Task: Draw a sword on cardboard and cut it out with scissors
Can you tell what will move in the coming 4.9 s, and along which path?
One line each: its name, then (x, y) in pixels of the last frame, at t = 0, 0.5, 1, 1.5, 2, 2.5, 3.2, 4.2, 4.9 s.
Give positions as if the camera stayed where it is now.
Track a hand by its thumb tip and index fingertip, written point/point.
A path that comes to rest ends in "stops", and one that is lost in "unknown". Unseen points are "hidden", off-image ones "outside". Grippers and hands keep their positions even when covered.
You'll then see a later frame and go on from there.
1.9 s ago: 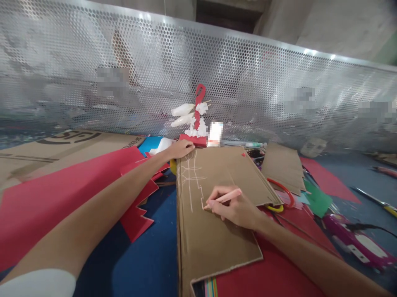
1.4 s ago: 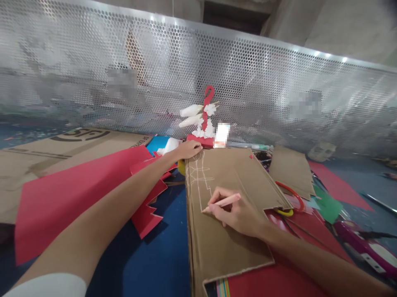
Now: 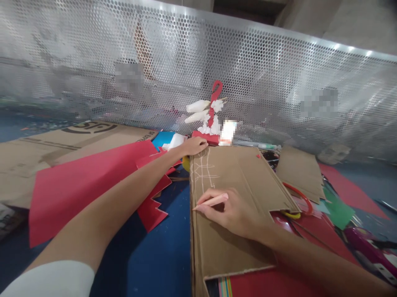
pink marker pen: (212, 202) (213, 202) (239, 195) (243, 195) (244, 197) (244, 206) (246, 214) (215, 224) (217, 224)
right hand: (201, 208)/(198, 212) (199, 208)/(194, 212) (224, 195)/(225, 207) (229, 197)/(232, 208) (231, 198)/(234, 209) (232, 212)/(236, 218) (233, 224)/(239, 229) (201, 235)/(196, 237) (205, 235)/(201, 238)

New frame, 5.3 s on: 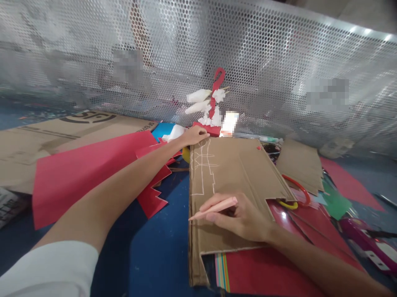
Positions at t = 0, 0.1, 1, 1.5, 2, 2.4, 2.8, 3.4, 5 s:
cardboard sheet with sword drawing: (230, 191) (230, 191) (230, 191) (230, 191) (230, 191) (230, 191) (230, 191) (230, 191) (240, 191)
pink marker pen: (215, 209) (215, 210) (216, 211) (216, 212) (213, 214) (218, 211) (224, 208) (229, 210) (295, 168)
right hand: (203, 219)/(194, 222) (203, 218)/(196, 222) (205, 221)/(202, 223) (205, 223)/(202, 224) (203, 226)/(198, 229) (208, 221)/(207, 225) (216, 215)/(213, 220) (219, 218)/(217, 222) (282, 166)/(274, 167)

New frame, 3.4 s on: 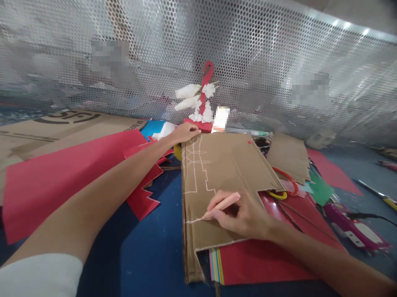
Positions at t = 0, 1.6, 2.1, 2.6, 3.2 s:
cardboard sheet with sword drawing: (221, 186) (223, 186) (179, 154) (235, 170) (310, 126)
pink marker pen: (221, 205) (282, 160) hidden hidden hidden
left hand: (201, 131)/(196, 137) (198, 130)/(194, 133) (151, 97)/(157, 102) unknown
right hand: (212, 215)/(210, 218) (271, 160)/(263, 160) (267, 167)/(255, 161) (274, 165)/(246, 159) (285, 155)/(269, 148)

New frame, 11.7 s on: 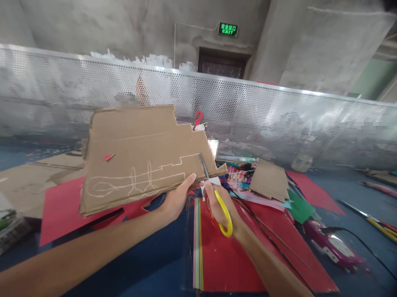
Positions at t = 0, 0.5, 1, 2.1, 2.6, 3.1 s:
cardboard sheet with sword drawing: (144, 157) (145, 160) (147, 156) (147, 159) (155, 160) (149, 149)
left hand: (198, 174)/(200, 179) (196, 174)/(198, 179) (199, 176)/(201, 182) (198, 175)/(202, 177) (195, 174)/(199, 174) (186, 167)/(188, 167)

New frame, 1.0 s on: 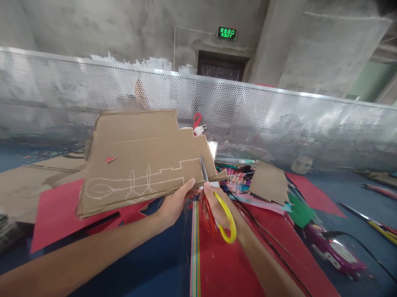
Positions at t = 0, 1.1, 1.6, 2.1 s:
cardboard sheet with sword drawing: (144, 159) (144, 162) (152, 163) (147, 151)
left hand: (197, 180)/(199, 185) (196, 178)/(200, 180) (193, 177)/(197, 176) (184, 170)/(186, 170)

